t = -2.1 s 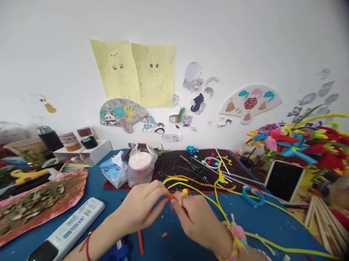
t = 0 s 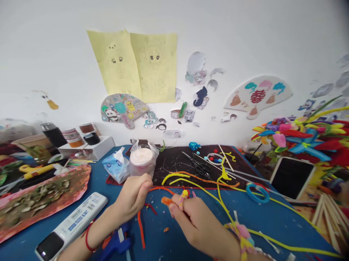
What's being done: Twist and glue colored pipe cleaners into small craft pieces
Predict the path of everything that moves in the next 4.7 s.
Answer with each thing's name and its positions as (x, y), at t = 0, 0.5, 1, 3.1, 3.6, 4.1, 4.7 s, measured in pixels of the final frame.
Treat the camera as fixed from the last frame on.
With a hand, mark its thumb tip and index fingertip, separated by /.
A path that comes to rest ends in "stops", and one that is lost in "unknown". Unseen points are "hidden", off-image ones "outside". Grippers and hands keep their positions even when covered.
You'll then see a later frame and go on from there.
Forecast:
small coiled orange pipe cleaner piece: (166, 201) (169, 202) (167, 200) (169, 198) (167, 196) (171, 196) (186, 222)
left hand: (148, 181)/(148, 192) (161, 200)/(166, 202) (147, 183)/(148, 192) (163, 246)/(172, 253) unknown
right hand: (171, 204)/(183, 224) (175, 207)/(175, 211) (174, 207)/(177, 216) (173, 204)/(177, 220) (171, 202)/(177, 216) (178, 202)/(182, 208) (190, 220)/(200, 229)

